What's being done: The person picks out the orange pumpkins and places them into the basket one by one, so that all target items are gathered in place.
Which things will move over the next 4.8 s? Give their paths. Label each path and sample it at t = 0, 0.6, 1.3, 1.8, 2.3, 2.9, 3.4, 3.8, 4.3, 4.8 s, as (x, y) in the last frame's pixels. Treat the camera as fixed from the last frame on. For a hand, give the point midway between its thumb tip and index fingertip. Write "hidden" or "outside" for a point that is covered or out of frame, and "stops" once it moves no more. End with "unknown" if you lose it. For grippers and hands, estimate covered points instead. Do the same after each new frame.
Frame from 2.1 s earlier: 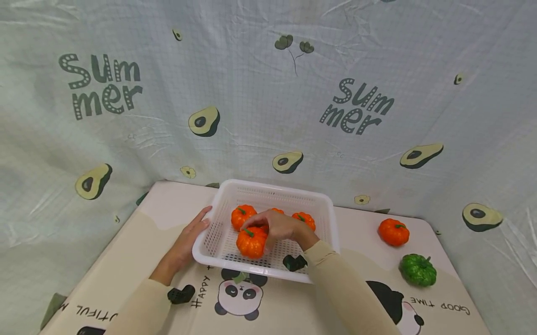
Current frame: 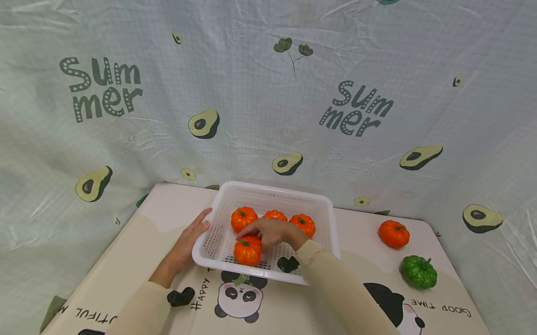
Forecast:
right hand: (245, 249) (243, 248) (266, 221) (298, 204) (332, 197) (368, 197) (393, 206) (397, 214) (393, 222) (389, 225)

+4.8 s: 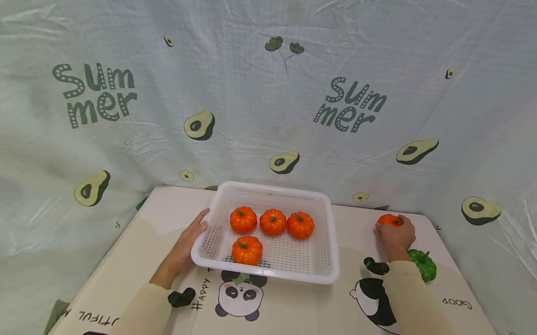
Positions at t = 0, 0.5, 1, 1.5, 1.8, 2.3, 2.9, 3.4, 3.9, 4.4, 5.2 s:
small orange pumpkin: (389, 226) (387, 224) (383, 220) (376, 219) (370, 219) (365, 220) (356, 219) (343, 220) (332, 223) (323, 226) (316, 227)
right hand: (387, 221) (384, 218) (378, 214) (371, 214) (366, 215) (361, 217) (352, 215) (339, 217) (328, 221) (319, 224) (310, 227)

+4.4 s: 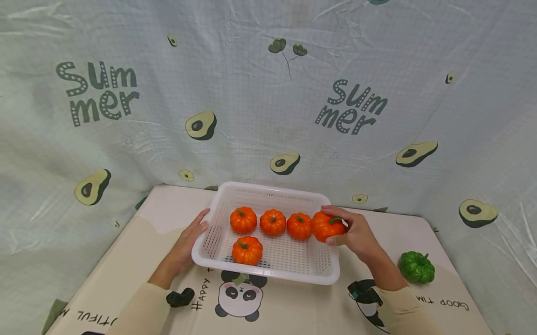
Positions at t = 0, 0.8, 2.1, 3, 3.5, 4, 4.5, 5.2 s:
small orange pumpkin: (327, 226) (320, 228) (298, 238) (289, 245) (288, 250) (286, 250) (284, 252) (282, 254)
right hand: (320, 225) (311, 227) (290, 239) (282, 247) (280, 251) (278, 251) stops

